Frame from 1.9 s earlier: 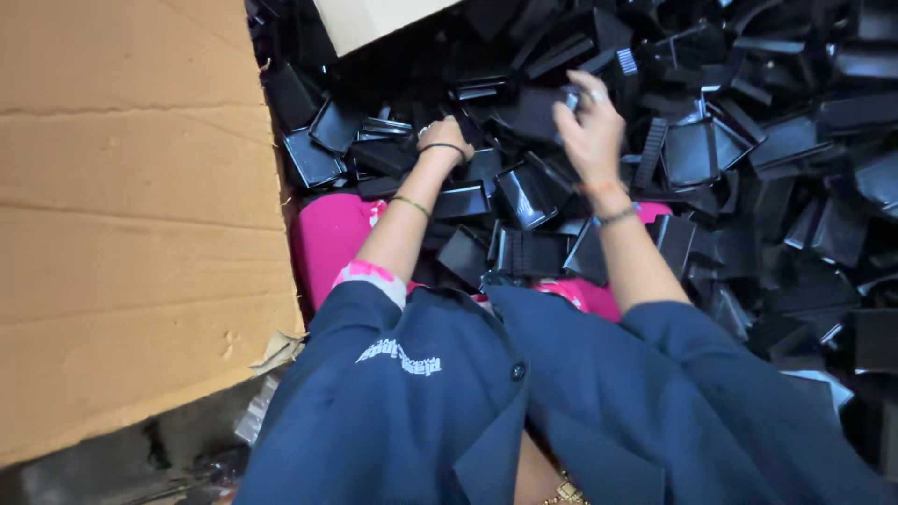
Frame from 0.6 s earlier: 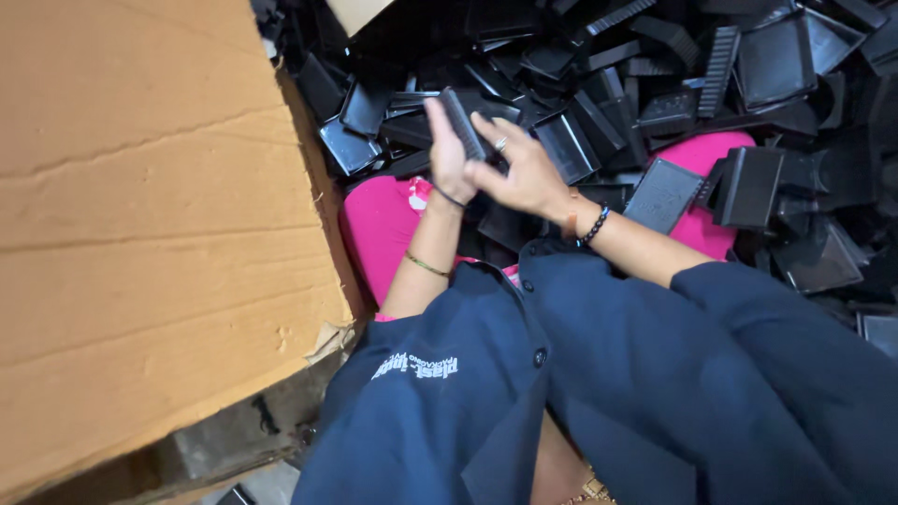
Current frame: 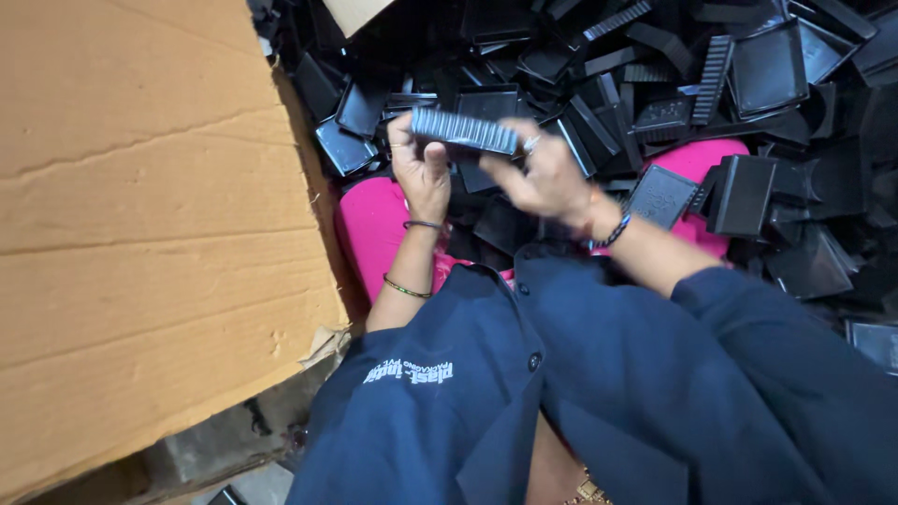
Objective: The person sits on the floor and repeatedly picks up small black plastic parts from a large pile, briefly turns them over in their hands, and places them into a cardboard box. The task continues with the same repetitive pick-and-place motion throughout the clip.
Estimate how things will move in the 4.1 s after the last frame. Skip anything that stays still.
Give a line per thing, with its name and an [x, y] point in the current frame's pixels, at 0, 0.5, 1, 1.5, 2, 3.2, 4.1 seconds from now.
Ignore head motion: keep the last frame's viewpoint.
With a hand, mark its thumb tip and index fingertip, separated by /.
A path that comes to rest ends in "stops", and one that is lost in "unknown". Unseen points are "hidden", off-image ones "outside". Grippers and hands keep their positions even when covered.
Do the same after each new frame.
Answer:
black plastic case half: hidden [483, 167] [497, 168] [516, 125] [460, 150] [472, 151] hidden
black ribbed plastic case half: hidden hidden [566, 130] [576, 120] [578, 116] [484, 145] hidden
left hand: [432, 145]/[424, 120] [434, 133]/[429, 132] [503, 153]/[484, 137] [555, 113]/[491, 75] [441, 116]/[458, 101] [432, 101]/[483, 98] [464, 121]/[456, 109]
right hand: [481, 144]/[489, 108] [491, 95]/[518, 36] [581, 133]/[592, 83] [585, 145]/[573, 103] [590, 138]/[577, 106] [493, 183]/[494, 129] outside

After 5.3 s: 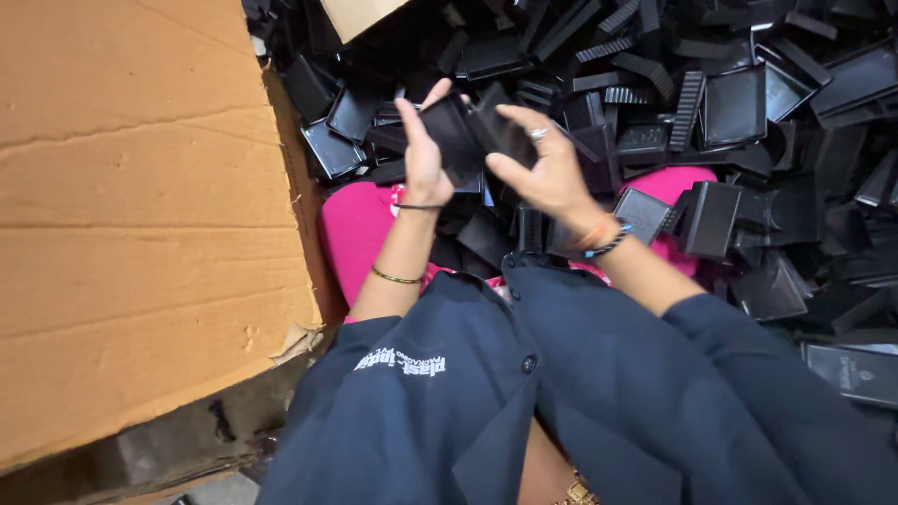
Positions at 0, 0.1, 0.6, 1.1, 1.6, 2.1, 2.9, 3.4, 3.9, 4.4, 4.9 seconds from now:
black ribbed plastic case half: [501, 129] [480, 135] [467, 139] hidden hidden hidden hidden hidden hidden hidden hidden
glossy black plastic tray: [565, 155] [565, 155] [565, 155] [565, 155] [551, 143] [588, 160] stops
black plastic case half: hidden hidden hidden hidden hidden [371, 160] [441, 172] [438, 171] [428, 178] hidden hidden
black ribbed plastic case half: hidden hidden hidden [463, 170] [463, 170] [461, 169] [464, 135] [450, 165] [432, 168] hidden hidden
left hand: [399, 101]/[448, 78] [418, 107]/[460, 85] [471, 129]/[458, 88] unknown
right hand: [496, 159]/[507, 110] [473, 164]/[484, 116] [484, 157]/[481, 129] [583, 100]/[597, 75] [570, 135]/[572, 131] [480, 195]/[474, 182] [460, 170]/[480, 110] [455, 197]/[458, 146] [454, 182]/[439, 139] [361, 45]/[383, 35] [463, 96]/[455, 47]

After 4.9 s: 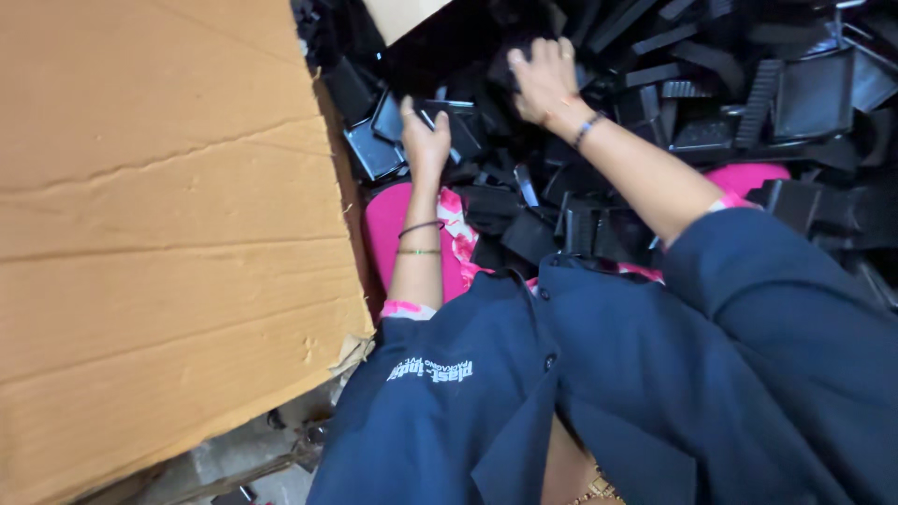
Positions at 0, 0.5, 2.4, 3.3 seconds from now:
black plastic case half: [456, 133] [468, 164] hidden hidden
black ribbed plastic case half: [514, 67] [479, 156] hidden hidden
black plastic case half: hidden hidden outside [509, 151]
black ribbed plastic case half: hidden hidden [619, 39] [544, 117]
left hand: [444, 99]/[406, 85] [427, 124]/[482, 110] [599, 4]/outside [473, 99]/[507, 82]
right hand: [508, 93]/[501, 43] [476, 197]/[488, 146] [628, 10]/outside [584, 112]/[588, 100]

